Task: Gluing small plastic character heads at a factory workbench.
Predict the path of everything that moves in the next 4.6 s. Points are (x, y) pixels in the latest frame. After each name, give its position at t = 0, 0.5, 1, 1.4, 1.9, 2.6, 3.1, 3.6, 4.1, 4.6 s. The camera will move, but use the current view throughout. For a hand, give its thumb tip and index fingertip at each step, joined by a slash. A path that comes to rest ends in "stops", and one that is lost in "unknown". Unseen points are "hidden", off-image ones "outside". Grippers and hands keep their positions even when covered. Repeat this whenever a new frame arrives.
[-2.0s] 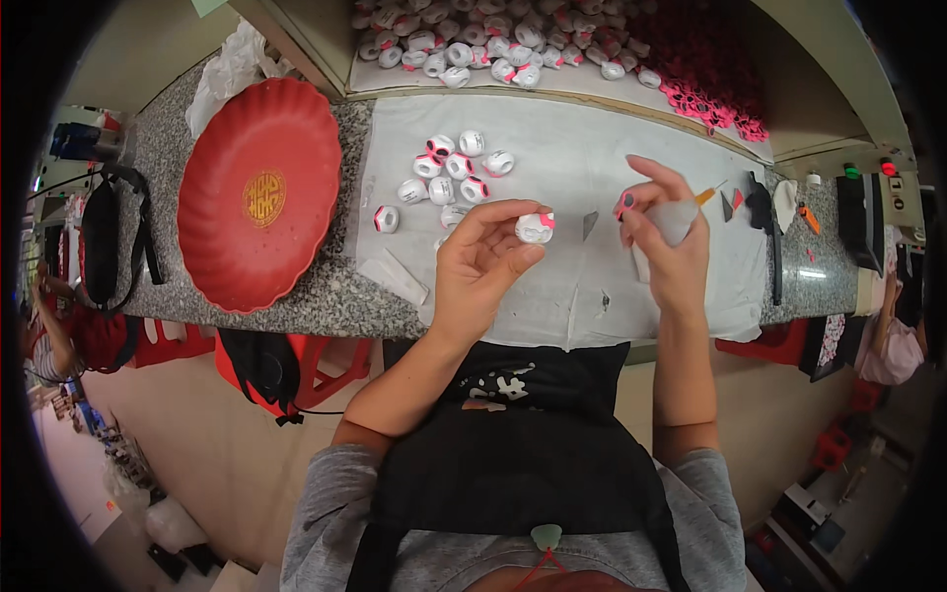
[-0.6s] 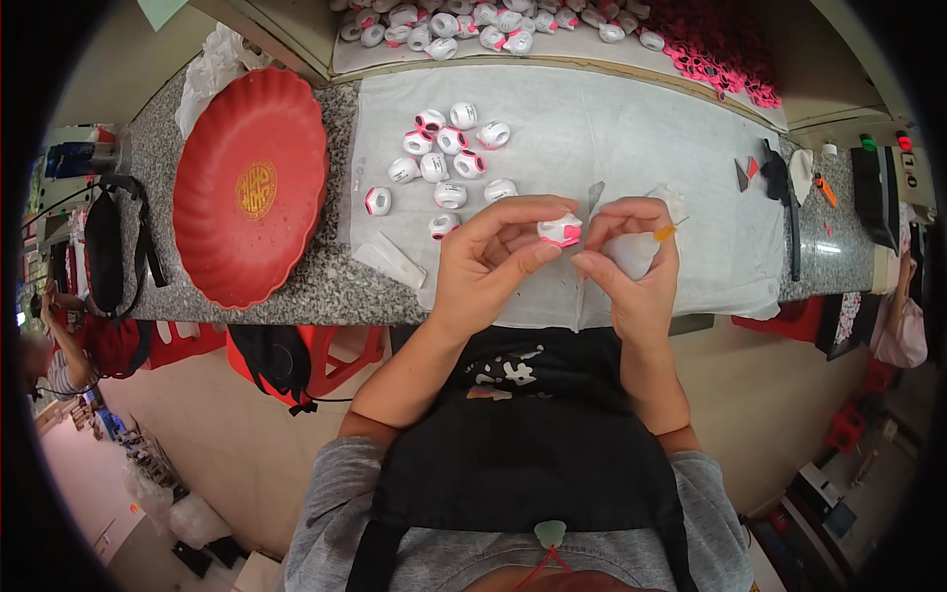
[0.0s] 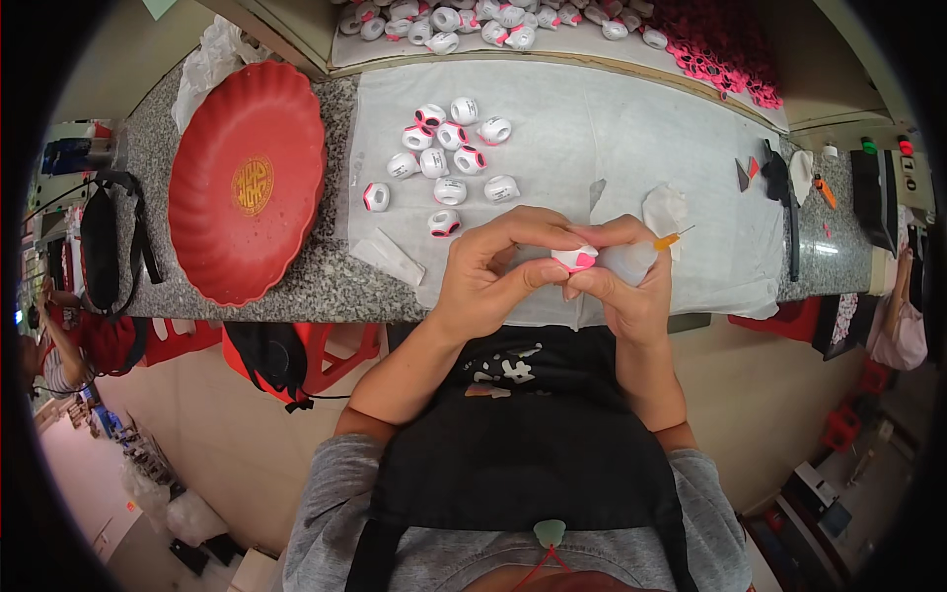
translucent glue bottle with orange needle tip: (630, 260) (635, 254) (633, 252) (634, 248) (643, 265) (675, 266) (695, 249) (675, 291) (643, 305) (643, 309)
white and pink plastic character head: (574, 258) (578, 246) (574, 241) (573, 239) (591, 262) hidden hidden (487, 150) stops
white and pink plastic character head: hidden hidden hidden hidden hidden hidden (578, 150) (539, 204) stops
small pink and black eye piece: (577, 268) (575, 259) (569, 252) (572, 249) hidden hidden hidden hidden hidden hidden
left hand: (559, 270)/(571, 241) (562, 262)/(575, 228) (560, 259)/(571, 223) (567, 264)/(576, 227) (581, 271)/(590, 247) (648, 64)/(668, 51) (585, 164)/(589, 134) (537, 226)/(529, 175) (544, 234)/(536, 181) (539, 233)/(531, 185)
right hand: (572, 277)/(582, 236) (580, 268)/(583, 225) (582, 259)/(578, 216) (583, 258)/(580, 215) (603, 273)/(605, 229) (656, 286)/(688, 224) (691, 266)/(696, 220) (639, 300)/(691, 278) (592, 320)/(663, 293) (593, 320)/(661, 300)

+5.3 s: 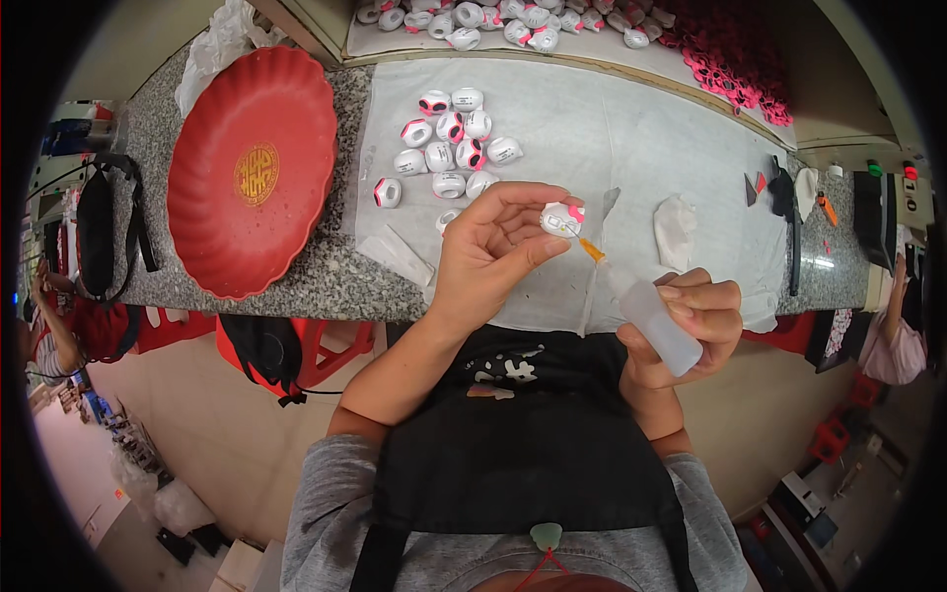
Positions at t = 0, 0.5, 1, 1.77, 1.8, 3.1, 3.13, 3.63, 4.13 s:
translucent glue bottle with orange needle tip: (656, 321) (648, 319) (654, 319) (682, 55) (683, 55) (635, 253) (632, 255) (635, 268) (637, 264)
white and pink plastic character head: (562, 219) (564, 224) (563, 216) (535, 200) (534, 201) (566, 228) (566, 229) (580, 257) (582, 251)
small pink and black eye piece: hidden hidden hidden hidden hidden (569, 241) (568, 241) (583, 270) (577, 262)
left hand: (564, 245)/(559, 195) (568, 249)/(569, 203) (560, 244)/(561, 197) (542, 224)/(528, 179) (543, 224)/(529, 178) (564, 251)/(570, 205) (562, 250)/(568, 206) (564, 271)/(578, 240) (563, 268)/(581, 232)
right hand: (606, 328)/(674, 313) (598, 327)/(667, 311) (608, 324)/(677, 306) (684, 64)/(682, 41) (685, 64)/(684, 42) (582, 253)/(602, 223) (581, 257)/(602, 223) (576, 278)/(585, 234) (580, 272)/(593, 230)

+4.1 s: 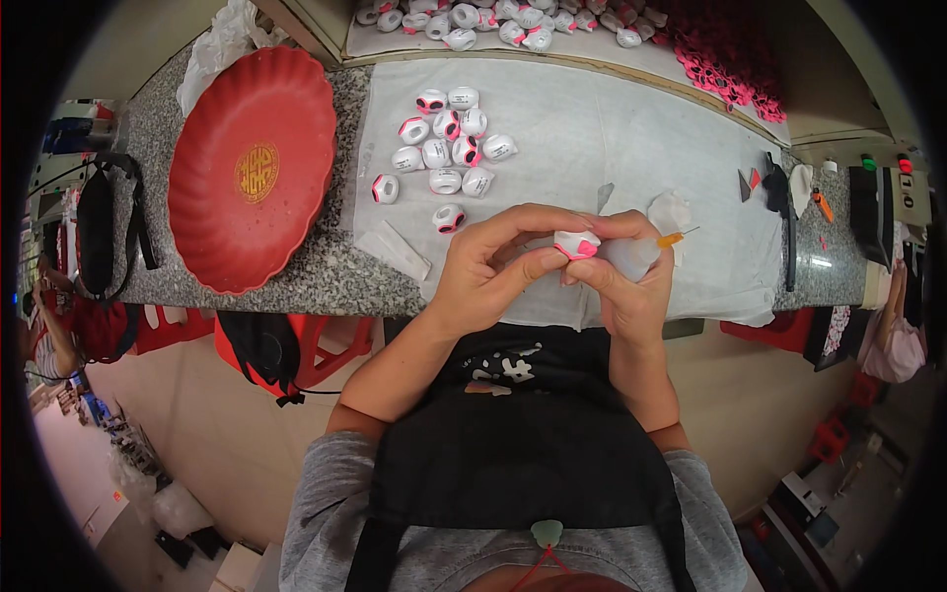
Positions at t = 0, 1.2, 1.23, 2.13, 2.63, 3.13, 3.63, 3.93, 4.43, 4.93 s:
translucent glue bottle with orange needle tip: (630, 256) (656, 240) (657, 246) (718, 252) (664, 308) (657, 309) (660, 306) (656, 308) (652, 308) (663, 298)
white and pink plastic character head: (576, 244) (493, 135) (493, 131) (563, 100) stops
left hand: (557, 260)/(575, 224) (514, 150)/(530, 123) (504, 140)/(520, 116) (564, 226)/(567, 185) (552, 230)/(542, 170) (554, 233)/(548, 174) (553, 232)/(548, 177) (560, 236)/(553, 177) (563, 239)/(560, 190) (561, 233)/(559, 183)
right hand: (574, 265)/(586, 223) (615, 234)/(621, 191) (617, 240)/(621, 197) (705, 266)/(729, 236) (616, 327)/(689, 296) (607, 324)/(682, 297) (609, 316)/(687, 299) (608, 321)/(684, 298) (601, 318)/(676, 297) (617, 303)/(690, 289)

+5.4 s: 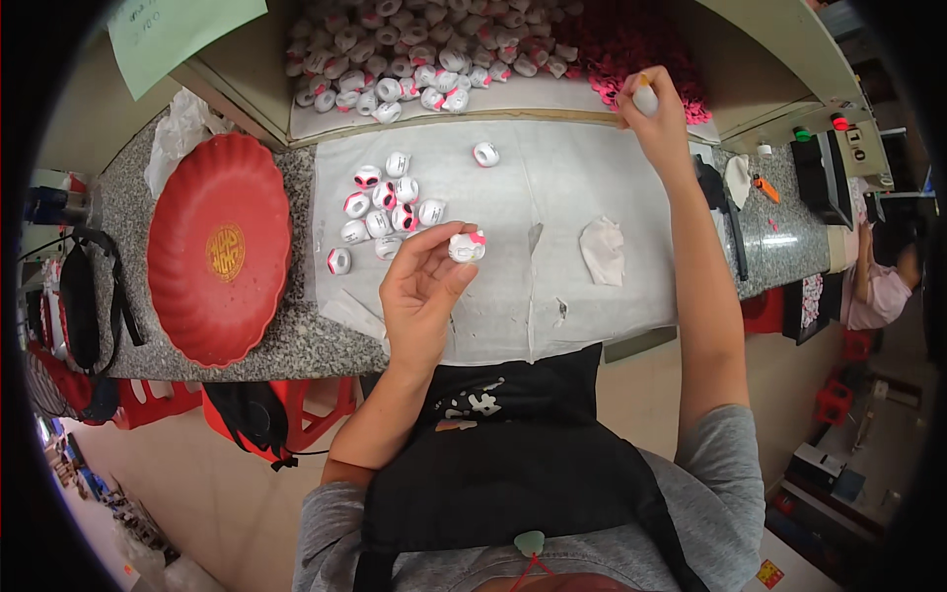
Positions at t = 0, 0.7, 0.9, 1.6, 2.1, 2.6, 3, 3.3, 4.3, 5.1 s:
translucent glue bottle with orange needle tip: (645, 99) (635, 130) (592, 168) (578, 223) (580, 275) (575, 281) (560, 286) (563, 286) (571, 295) (564, 283)
white and pink plastic character head: (466, 246) (473, 247) (470, 243) (468, 253) (495, 262) (499, 270) (499, 278) (504, 284) (513, 282) (507, 271)
small pink and black eye piece: hidden (539, 151) (539, 151) (505, 232) (500, 284) (498, 281) (496, 290) (503, 295) (508, 293) (497, 282)
left hand: (474, 270)/(457, 227) (478, 270)/(461, 225) (476, 264)/(459, 223) (469, 273)/(451, 227) (488, 280)/(488, 246) (504, 295)/(493, 250) (500, 301)/(497, 259) (500, 306)/(502, 271) (501, 301)/(509, 272) (496, 289)/(497, 254)
right hand: (620, 97)/(622, 78) (594, 128)/(586, 113) (561, 173)/(556, 162) (527, 237)/(526, 228) (526, 285)/(528, 276) (521, 283)/(524, 268) (513, 293)/(515, 257) (515, 299)/(509, 265) (515, 298)/(517, 260) (518, 286)/(510, 252)

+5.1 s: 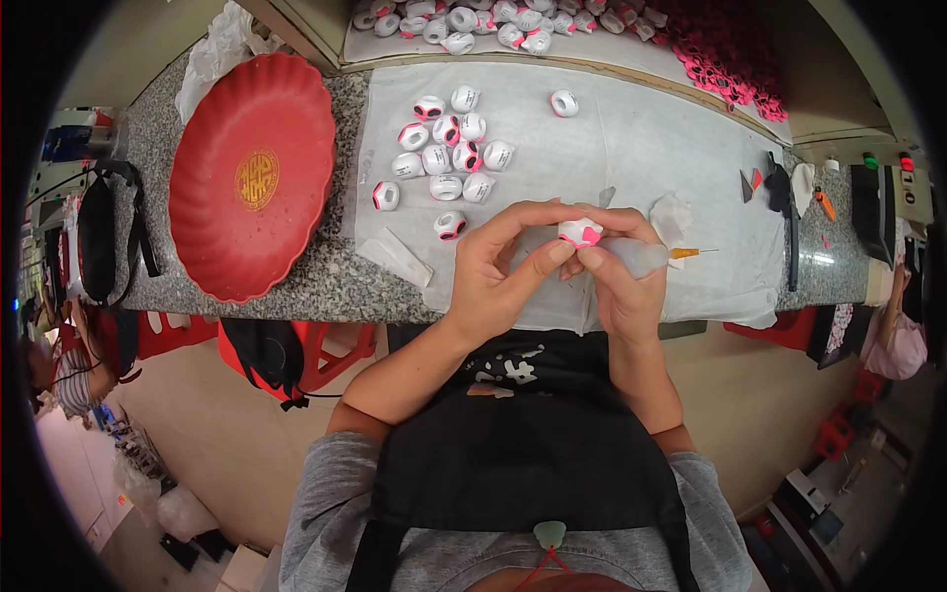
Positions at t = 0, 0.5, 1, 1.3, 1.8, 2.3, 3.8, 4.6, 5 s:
translucent glue bottle with orange needle tip: (638, 258) (638, 255) (625, 249) (631, 249) (631, 254) (657, 239) (649, 234) (680, 294) (670, 298)
white and pink plastic character head: (580, 232) (574, 236) (560, 220) (566, 236) (576, 237) (534, 130) stops
white and pink plastic character head: hidden hidden hidden hidden hidden hidden (535, 180) (559, 214) (564, 217)
small pink and black eye piece: (573, 243) (567, 247) (558, 233) (560, 247) (570, 248) hidden (535, 132) stops
left hand: (565, 250)/(572, 212) (565, 254)/(570, 218) (547, 234)/(554, 198) (559, 253)/(560, 220) (568, 254)/(575, 222) (533, 149)/(547, 124) (538, 190)/(540, 162) (555, 239)/(549, 188) (560, 243)/(557, 192)
right hand: (589, 251)/(585, 213) (584, 258)/(583, 220) (565, 244)/(568, 205) (577, 254)/(573, 214) (579, 256)/(582, 217) (611, 222)/(611, 174) (638, 249)/(640, 197) (651, 314)/(707, 286) (631, 322)/(695, 290)

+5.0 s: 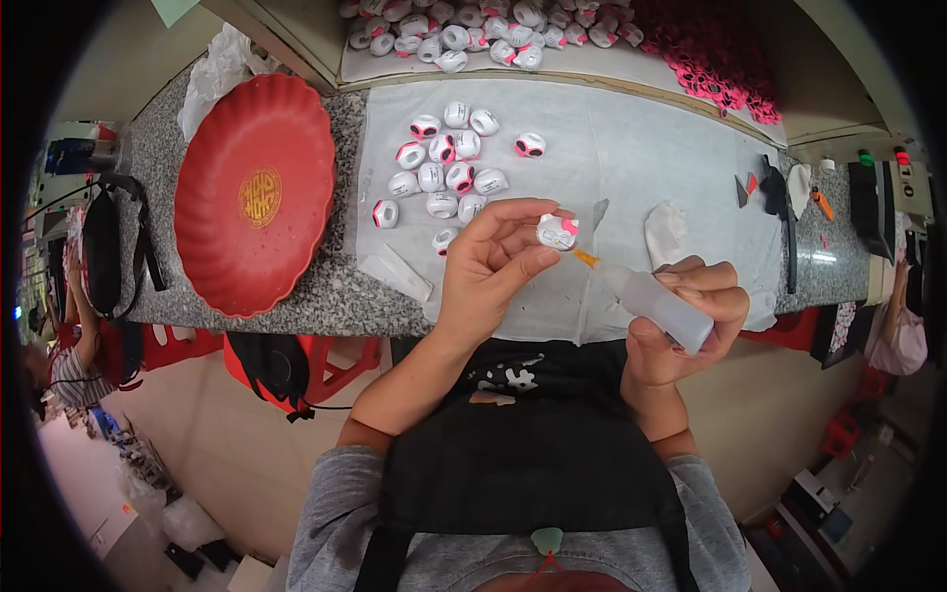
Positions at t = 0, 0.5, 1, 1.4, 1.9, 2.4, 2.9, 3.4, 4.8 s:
translucent glue bottle with orange needle tip: (661, 308) (721, 302) (707, 259) (646, 257) (648, 294) (657, 355) (640, 381) (638, 381) (645, 360)
white and pink plastic character head: (558, 231) (563, 232) (560, 195) (558, 180) stops
orange lighter: (823, 204) (823, 204) (823, 204) (823, 204) (817, 190) (714, 348) (681, 360) (681, 361) (794, 326)
left hand: (555, 256)/(551, 206) (562, 256)/(558, 213) (544, 213)/(559, 173) (661, 260)/(659, 224) (663, 313)/(667, 270) (665, 376)/(675, 342) (640, 398)/(652, 373) (640, 398)/(650, 373) (650, 379)/(659, 350)
right hand: (623, 332)/(686, 298) (701, 315)/(740, 294) (703, 271)/(724, 252) (697, 264)/(715, 241) (817, 203)/(822, 189) (728, 350)/(710, 329) (705, 360)/(672, 361) (704, 361)/(672, 363) (797, 330)/(799, 319)

